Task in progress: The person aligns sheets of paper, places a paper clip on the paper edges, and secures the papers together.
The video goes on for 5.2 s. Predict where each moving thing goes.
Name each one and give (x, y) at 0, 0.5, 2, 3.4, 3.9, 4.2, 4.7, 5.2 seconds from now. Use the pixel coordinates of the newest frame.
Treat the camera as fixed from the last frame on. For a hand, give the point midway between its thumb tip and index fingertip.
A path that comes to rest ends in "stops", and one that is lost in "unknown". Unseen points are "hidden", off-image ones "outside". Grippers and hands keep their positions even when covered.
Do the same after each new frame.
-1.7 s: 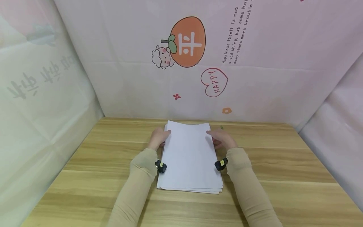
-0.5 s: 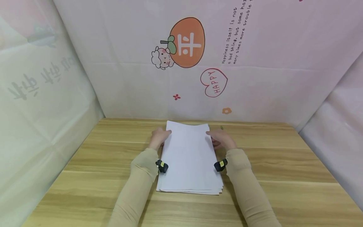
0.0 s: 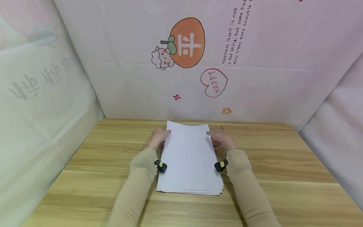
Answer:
stack of white paper sheets: (189, 157) (189, 157) (188, 158) (188, 154) (189, 151) (189, 148) (189, 145) (189, 141)
left hand: (171, 133) (169, 132) (172, 138) (171, 135) (172, 132) (171, 130) (171, 127) (172, 124)
right hand: (212, 136) (212, 136) (211, 142) (213, 138) (214, 136) (215, 133) (215, 129) (217, 127)

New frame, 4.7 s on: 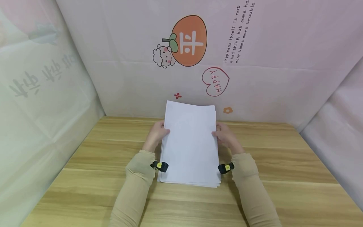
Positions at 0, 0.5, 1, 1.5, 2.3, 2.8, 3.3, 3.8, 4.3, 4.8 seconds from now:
stack of white paper sheets: (190, 144) (190, 140) (191, 137) (191, 132) (192, 126) (192, 121) (193, 116) stops
left hand: (172, 126) (173, 123) (172, 119) (173, 116) (172, 112) (172, 110) (172, 107) stops
right hand: (216, 129) (218, 126) (219, 123) (220, 119) (221, 113) (222, 110) (223, 107) (222, 107) (221, 108) (221, 110)

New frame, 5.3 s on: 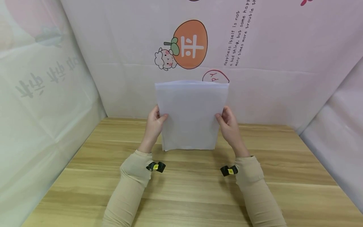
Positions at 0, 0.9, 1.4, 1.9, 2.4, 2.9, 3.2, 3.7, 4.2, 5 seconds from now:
left hand: (171, 109) (172, 110) (172, 112) (172, 115) (172, 116) (173, 115) (173, 115) (175, 115) (175, 116) (174, 118)

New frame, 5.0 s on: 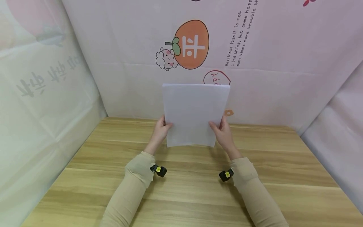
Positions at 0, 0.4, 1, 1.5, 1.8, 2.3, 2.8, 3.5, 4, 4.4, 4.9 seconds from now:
left hand: (175, 119) (175, 120) (176, 120) (176, 120) (177, 121) (176, 122) (175, 125) (175, 130) stops
right hand: (216, 116) (216, 119) (215, 122) (216, 121) (215, 121) (215, 123) (214, 127) (213, 135) (213, 134) (213, 134) (213, 131)

